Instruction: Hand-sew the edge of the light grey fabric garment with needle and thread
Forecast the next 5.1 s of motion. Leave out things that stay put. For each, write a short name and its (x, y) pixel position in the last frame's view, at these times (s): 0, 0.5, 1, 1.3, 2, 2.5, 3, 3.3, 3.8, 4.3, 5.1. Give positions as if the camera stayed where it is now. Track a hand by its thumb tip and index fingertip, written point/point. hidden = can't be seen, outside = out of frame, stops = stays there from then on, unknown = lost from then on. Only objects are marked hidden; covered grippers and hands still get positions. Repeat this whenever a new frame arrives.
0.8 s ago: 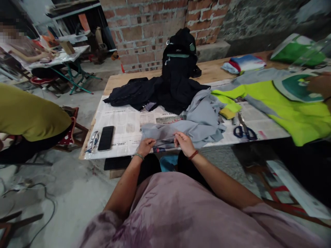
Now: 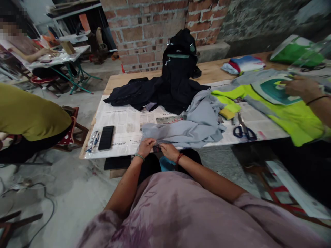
right hand: (161, 147)/(158, 150) (161, 147)/(158, 149) (159, 145)/(157, 148) (159, 146)/(156, 147) (158, 144)/(157, 147) (158, 144)/(156, 146) (163, 141)/(162, 144) (158, 133)/(158, 138) (156, 139)/(156, 140) (158, 135)/(158, 137) (157, 139)/(157, 139)

